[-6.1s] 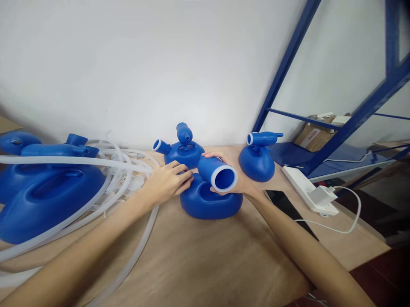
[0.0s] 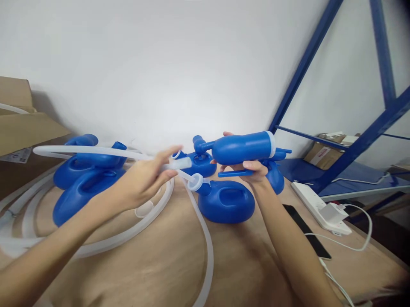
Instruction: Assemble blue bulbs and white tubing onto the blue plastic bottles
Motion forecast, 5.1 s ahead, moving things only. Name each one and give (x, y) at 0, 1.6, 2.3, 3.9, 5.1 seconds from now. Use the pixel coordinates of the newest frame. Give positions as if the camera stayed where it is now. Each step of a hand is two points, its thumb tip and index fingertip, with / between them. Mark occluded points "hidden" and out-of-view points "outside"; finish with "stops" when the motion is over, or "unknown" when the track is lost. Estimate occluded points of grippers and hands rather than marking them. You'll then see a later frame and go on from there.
blue bulb with white rim: (242, 148) (229, 179) (215, 160) (246, 134) (252, 133)
long white tube: (90, 150) (111, 126) (90, 130) (171, 143) (178, 148)
left hand: (170, 165)/(175, 150) (190, 169)/(173, 195) (170, 162)/(172, 158) (165, 169)/(160, 175) (172, 176)/(170, 176)
right hand: (243, 162)/(224, 133) (240, 200)/(206, 165) (220, 171)/(223, 133) (246, 142)/(260, 125) (251, 140)/(263, 124)

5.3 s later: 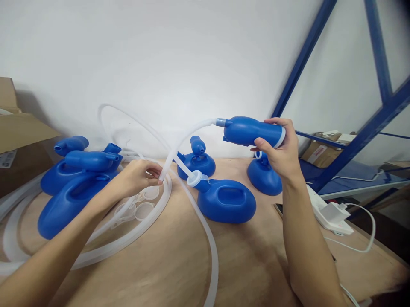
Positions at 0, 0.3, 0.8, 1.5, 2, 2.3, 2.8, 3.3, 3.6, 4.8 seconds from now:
blue bulb with white rim: (252, 132) (258, 133) (251, 154) (228, 165) (224, 167) (229, 164) (231, 160) (222, 164) (222, 165) (214, 170)
long white tube: (174, 150) (171, 149) (175, 167) (98, 131) (96, 129) (92, 134) (98, 130) (93, 130) (94, 129) (82, 131)
left hand: (164, 180)/(166, 178) (162, 175)/(163, 158) (168, 174)/(166, 162) (177, 181)/(178, 173) (181, 187)/(181, 186) (184, 177)/(184, 176) (178, 177)/(173, 164) (178, 179)/(166, 177) (176, 182)/(175, 176) (173, 179)/(166, 185)
right hand: (251, 140)/(264, 124) (257, 143)/(270, 126) (255, 159)/(257, 139) (230, 179)/(234, 153) (227, 182)/(231, 157) (231, 180)/(240, 155) (234, 174)/(241, 150) (227, 180)/(229, 156) (227, 178)/(228, 157) (220, 185)/(215, 168)

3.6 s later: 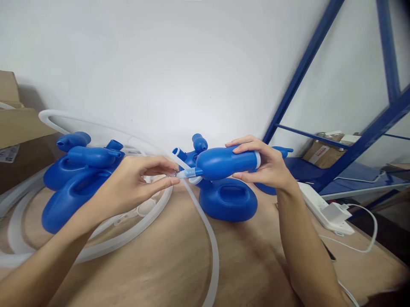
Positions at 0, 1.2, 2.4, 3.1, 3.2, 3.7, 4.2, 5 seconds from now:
blue plastic bottle with handle: (229, 201) (229, 201) (232, 206) (249, 180) (251, 177) (254, 157) (251, 149) (244, 164)
blue bulb with white rim: (226, 163) (218, 168) (216, 154) (291, 144) (294, 140) (323, 121) (303, 114) (259, 136)
long white tube: (99, 125) (90, 127) (129, 135) (153, 113) (151, 114) (158, 188) (152, 174) (186, 107)
translucent white cap with strap: (195, 180) hidden (195, 175) (240, 120) (239, 116) (263, 88) (254, 90) (241, 128)
small metal hose clamp: (176, 174) (181, 176) hidden (259, 143) (258, 141) (290, 120) (280, 110) hidden
left hand: (180, 179)/(178, 173) (177, 176)/(170, 182) (194, 166)/(178, 174) (200, 170)/(203, 157) (190, 171)/(194, 161) (158, 188)/(160, 187) (142, 173)/(151, 170) (182, 113)/(182, 115)
right hand: (231, 176)/(233, 155) (225, 183)/(220, 165) (229, 194)/(231, 184) (262, 166)/(286, 162) (264, 163)/(290, 157) (275, 145)/(305, 140) (269, 137)/(293, 133) (253, 144)/(260, 144)

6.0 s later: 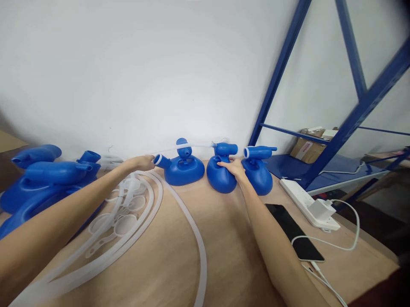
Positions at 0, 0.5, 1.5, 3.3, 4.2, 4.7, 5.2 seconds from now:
blue bulb with white rim: (228, 148) (228, 147) (220, 149) stops
long white tube: (164, 151) (176, 153) stops
blue plastic bottle with bulb: (184, 169) (190, 180) (196, 195) stops
translucent white cap with strap: hidden hidden hidden (164, 180) (172, 173) stops
left hand: (157, 167)/(158, 164) (171, 172)/(169, 164) (124, 191)/(131, 182) (170, 181)/(167, 168) (180, 179)/(178, 180) stops

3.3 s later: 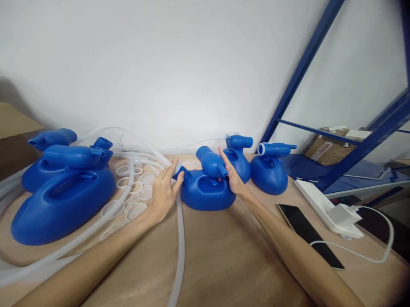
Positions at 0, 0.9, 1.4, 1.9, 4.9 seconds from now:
blue plastic bottle with bulb: (208, 188) (206, 187) (206, 187) (206, 187) (196, 142)
long white tube: (128, 133) (126, 129) (128, 129) (128, 129) (68, 28)
translucent white cap with strap: (176, 171) (184, 165) (183, 165) (183, 165) (168, 85)
left hand: (182, 172)/(179, 159) (191, 172)/(189, 172) (191, 171)/(189, 171) (189, 170)/(190, 172) (176, 262)/(196, 236)

